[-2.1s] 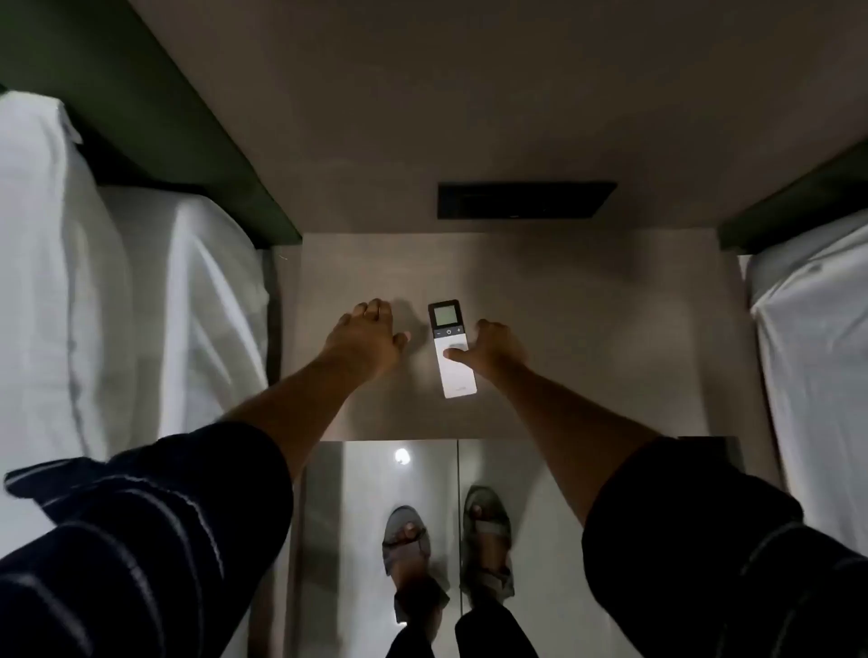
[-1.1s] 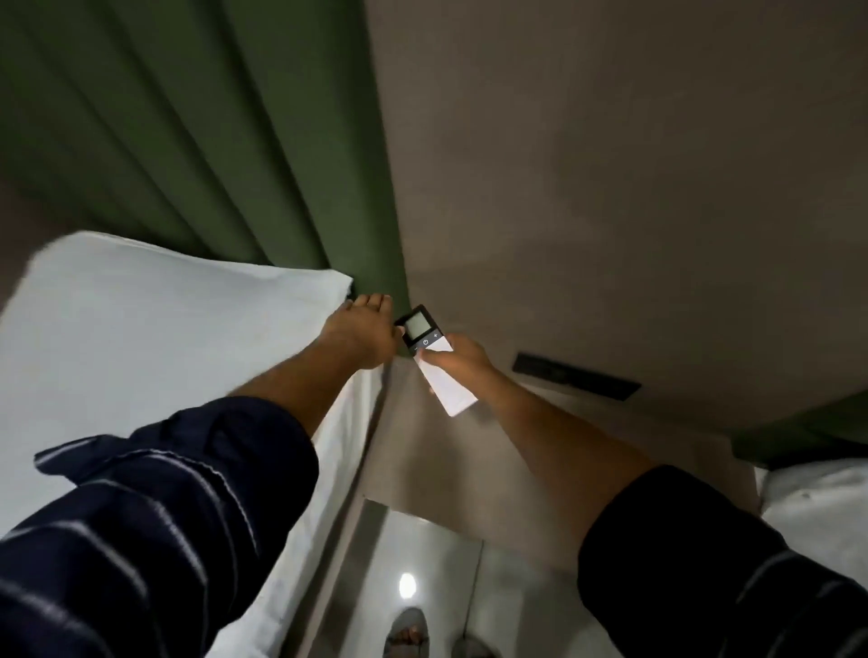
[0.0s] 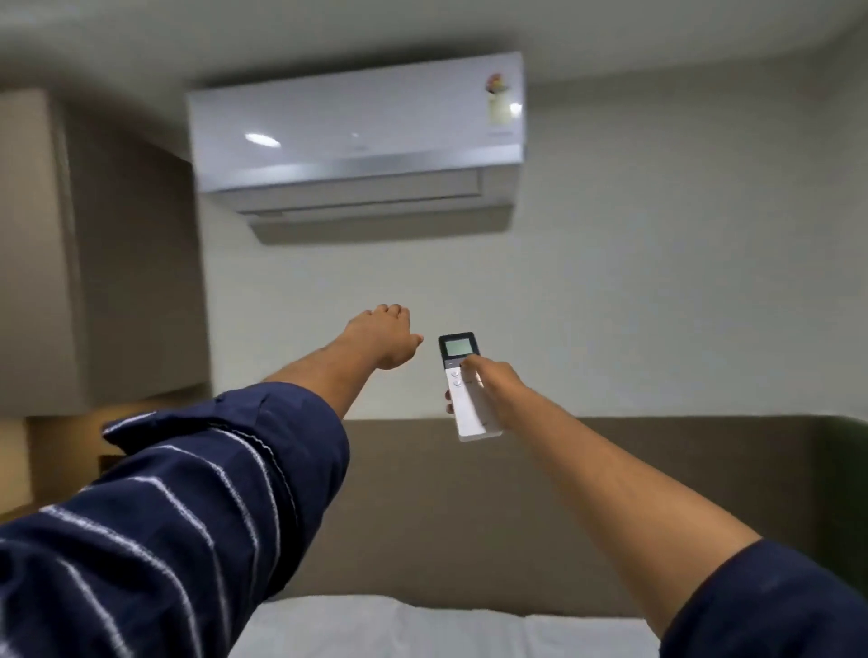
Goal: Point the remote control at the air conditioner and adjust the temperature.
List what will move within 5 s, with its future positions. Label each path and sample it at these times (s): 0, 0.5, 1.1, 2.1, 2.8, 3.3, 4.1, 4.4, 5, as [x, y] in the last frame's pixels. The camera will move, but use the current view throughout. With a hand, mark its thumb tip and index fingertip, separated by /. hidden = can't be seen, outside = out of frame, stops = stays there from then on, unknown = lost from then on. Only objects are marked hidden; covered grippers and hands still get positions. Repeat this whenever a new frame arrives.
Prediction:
white and black air conditioner remote: [469, 387] [364, 296] [369, 277] [354, 278] [341, 280] [341, 283] [349, 284] [350, 275] [351, 264]
left hand: [405, 326]/[391, 299] [289, 254]/[276, 230] [304, 239]/[291, 215] [291, 247]/[278, 222] [279, 246]/[266, 220] [275, 246]/[263, 218] [281, 246]/[269, 218] [279, 244]/[266, 216] [287, 235]/[272, 207]
right hand: [455, 368]/[446, 373] [358, 280]/[352, 289] [365, 266]/[357, 271] [352, 275]/[350, 273] [343, 279]/[335, 273] [342, 282]/[332, 278] [347, 281]/[342, 278] [346, 269]/[340, 270] [347, 259]/[342, 258]

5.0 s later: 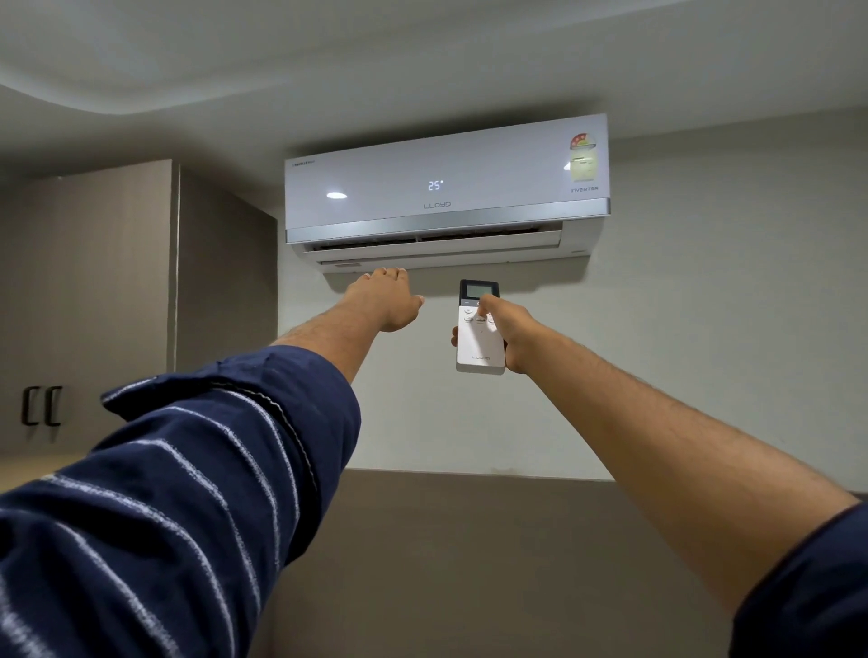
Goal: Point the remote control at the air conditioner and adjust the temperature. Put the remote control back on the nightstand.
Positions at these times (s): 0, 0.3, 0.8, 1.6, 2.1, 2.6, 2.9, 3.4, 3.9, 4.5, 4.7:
white and black air conditioner remote: [480, 327] [477, 328] [474, 331] [475, 326] [478, 330] [480, 331] [475, 329] [478, 330] [495, 340] [744, 457] outside
left hand: [416, 296]/[397, 268] [415, 298]/[398, 269] [414, 299]/[396, 271] [410, 297]/[392, 268] [411, 298]/[393, 268] [413, 297]/[395, 267] [411, 298]/[392, 268] [413, 298]/[394, 268] [431, 313]/[414, 284] [643, 416]/[620, 383] [832, 483]/[789, 438]
right hand: [479, 322]/[470, 320] [474, 322]/[466, 321] [474, 326]/[466, 325] [473, 321]/[466, 319] [476, 322]/[468, 323] [477, 325]/[470, 324] [473, 323]/[466, 321] [475, 323]/[467, 322] [493, 334]/[484, 332] [745, 453]/[734, 446] outside

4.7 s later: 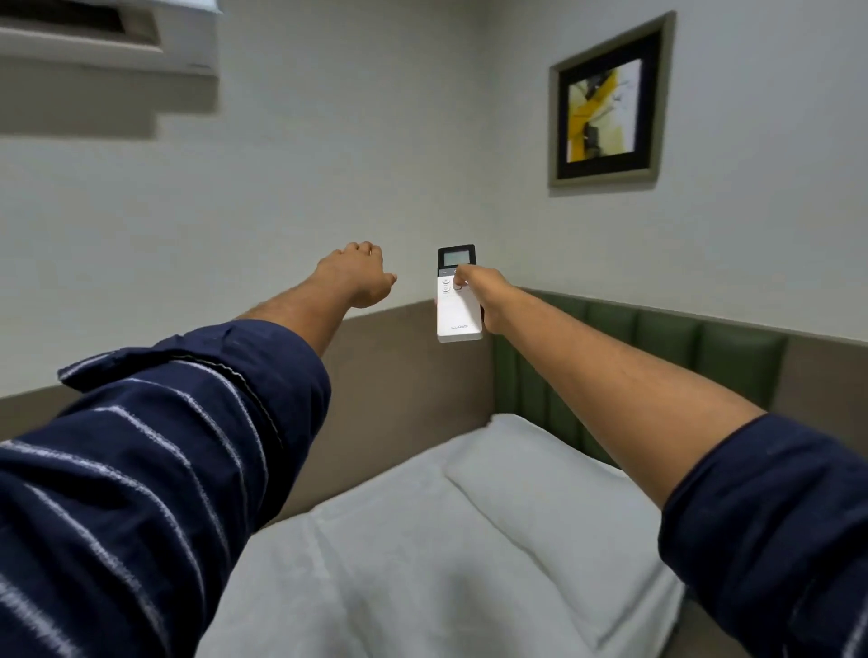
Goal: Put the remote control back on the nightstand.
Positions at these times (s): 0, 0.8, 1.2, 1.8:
white and black air conditioner remote: [458, 293] [797, 469] [867, 632] outside
left hand: [389, 273]/[370, 247] [742, 450]/[721, 427] [804, 594]/[791, 570] outside
right hand: [456, 286]/[451, 285] [796, 466]/[786, 462] outside/[862, 629] outside

